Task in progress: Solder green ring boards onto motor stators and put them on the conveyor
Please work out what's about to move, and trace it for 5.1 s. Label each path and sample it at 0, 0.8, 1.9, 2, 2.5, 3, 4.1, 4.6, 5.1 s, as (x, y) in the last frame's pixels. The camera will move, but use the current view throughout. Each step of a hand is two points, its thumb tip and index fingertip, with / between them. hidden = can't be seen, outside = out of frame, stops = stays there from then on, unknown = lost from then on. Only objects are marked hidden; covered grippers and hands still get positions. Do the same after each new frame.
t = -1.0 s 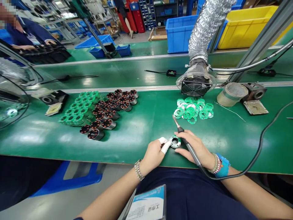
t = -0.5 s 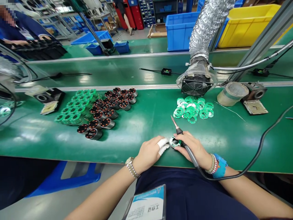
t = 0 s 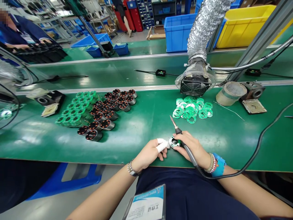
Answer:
soldering iron: (185, 145) (185, 146) (187, 146) (188, 146) (187, 146) (188, 146) (220, 116) (220, 122) (193, 148)
motor stator with green ring board: (174, 142) (176, 143) (176, 143) (176, 143) (176, 142) (177, 142) (161, 73) (137, 86) (137, 86)
copper-wound motor stator: (125, 106) (125, 106) (125, 106) (125, 106) (125, 106) (125, 106) hidden (117, 101) (133, 115)
green ring circuit board: hidden hidden hidden hidden hidden hidden (209, 113) (210, 115) (186, 141)
left hand: (169, 144)/(169, 149) (172, 142)/(170, 140) (169, 145)/(171, 143) (167, 145)/(170, 143) (173, 143)/(170, 147) (175, 141)/(171, 144) (162, 81)/(153, 76) (123, 107)/(115, 99) (142, 117)/(141, 116)
right hand: (176, 147)/(173, 140) (176, 147)/(173, 140) (178, 149)/(175, 140) (178, 148)/(176, 140) (178, 148)/(176, 140) (178, 149)/(177, 140) (210, 116)/(213, 106) (205, 120)/(205, 113) (187, 147)/(184, 142)

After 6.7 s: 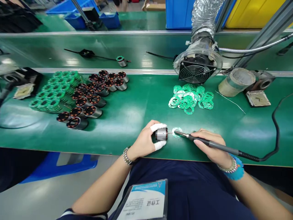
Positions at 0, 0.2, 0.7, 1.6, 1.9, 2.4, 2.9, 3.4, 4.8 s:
soldering iron: (211, 144) (208, 143) (208, 143) (207, 140) (196, 142) (184, 141) (183, 135) (170, 139) (185, 131)
copper-wound motor stator: (162, 134) (161, 133) (161, 133) (160, 134) (156, 136) (158, 137) (160, 137) (153, 139) (163, 138)
green ring circuit board: (177, 132) (177, 132) (177, 132) (177, 132) (178, 134) (171, 139) (172, 128) (164, 135) (164, 137)
left hand: (164, 141)/(167, 127) (163, 141)/(166, 127) (163, 141)/(166, 126) (164, 141)/(166, 127) (164, 143)/(164, 127) (165, 146)/(163, 128) (163, 146)/(163, 132) (164, 146)/(161, 128) (166, 144)/(162, 132)
right hand: (196, 140)/(191, 137) (193, 141)/(188, 138) (192, 141)/(187, 137) (195, 136)/(191, 133) (185, 137)/(181, 133) (165, 148)/(171, 130) (165, 135)/(171, 121) (158, 148)/(156, 133) (172, 134)/(172, 125)

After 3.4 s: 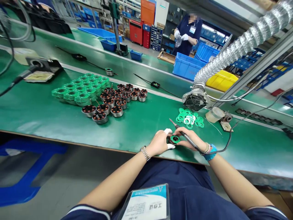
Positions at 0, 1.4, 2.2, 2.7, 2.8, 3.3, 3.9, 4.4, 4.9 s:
soldering iron: (187, 137) (192, 137) (189, 138) (187, 139) (189, 139) (188, 141) (188, 138) (197, 138) (204, 143)
copper-wound motor stator: (171, 139) (175, 141) (174, 141) (176, 140) (175, 140) (178, 141) stops
left hand: (175, 148)/(174, 134) (178, 146)/(174, 137) (181, 147)/(175, 136) (182, 147)/(176, 137) (182, 151)/(175, 135) (173, 140)/(172, 141) (179, 137)/(176, 138) (177, 139)/(174, 140) (175, 140)/(172, 140)
right hand: (177, 144)/(176, 134) (184, 137)/(184, 132) unknown

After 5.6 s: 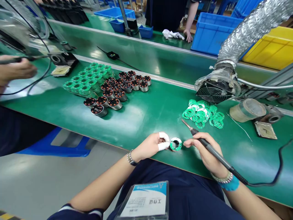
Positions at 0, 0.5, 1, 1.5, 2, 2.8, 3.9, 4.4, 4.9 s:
soldering iron: (209, 147) (190, 148) (192, 151) (194, 152) (189, 151) (215, 166) (194, 151) (195, 160) (193, 156)
left hand: (172, 145)/(169, 145) (169, 149)/(170, 144) (169, 147)/(171, 149) (176, 149)/(175, 149) (177, 149)/(174, 148) (175, 146)/(173, 145) (175, 151)/(176, 150) (178, 149)/(177, 153) (178, 149)/(175, 151)
right hand: (196, 142)/(194, 138) (178, 151)/(176, 139) (180, 152)/(183, 142) (181, 150)/(182, 141) (182, 148)/(177, 144) (197, 158)/(191, 153) (182, 152)/(182, 141) (185, 155)/(181, 151) (184, 151)/(180, 147)

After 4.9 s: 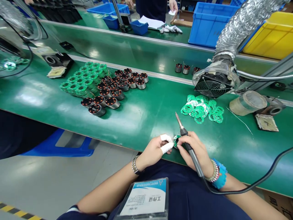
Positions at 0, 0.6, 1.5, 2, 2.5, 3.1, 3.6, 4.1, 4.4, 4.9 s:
soldering iron: (191, 150) (214, 166) (195, 149) (194, 148) stops
left hand: (176, 145)/(173, 146) (174, 144)/(172, 145) (174, 144)/(171, 146) (174, 149)/(172, 145) (170, 147)/(173, 142) (168, 147)/(171, 145) (169, 146)/(171, 143) (172, 144)/(170, 148) (172, 145)/(172, 145) (180, 144)/(174, 136)
right hand: (182, 146)/(178, 143) (199, 159)/(190, 154) (183, 149)/(182, 137) (181, 148)/(181, 138) stops

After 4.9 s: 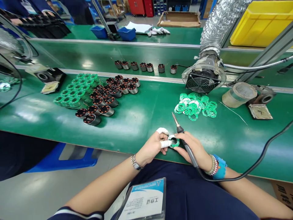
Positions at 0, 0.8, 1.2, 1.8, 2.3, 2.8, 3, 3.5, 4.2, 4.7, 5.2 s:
left hand: (174, 143)/(169, 136) (166, 142)/(167, 145) (164, 144)/(165, 142) (164, 144)/(167, 141) (170, 141)/(167, 146) (171, 138)/(168, 146) (169, 135)/(168, 138) (170, 143)/(169, 148) (170, 140)/(169, 148) (169, 142)/(171, 142) (171, 142)/(169, 145)

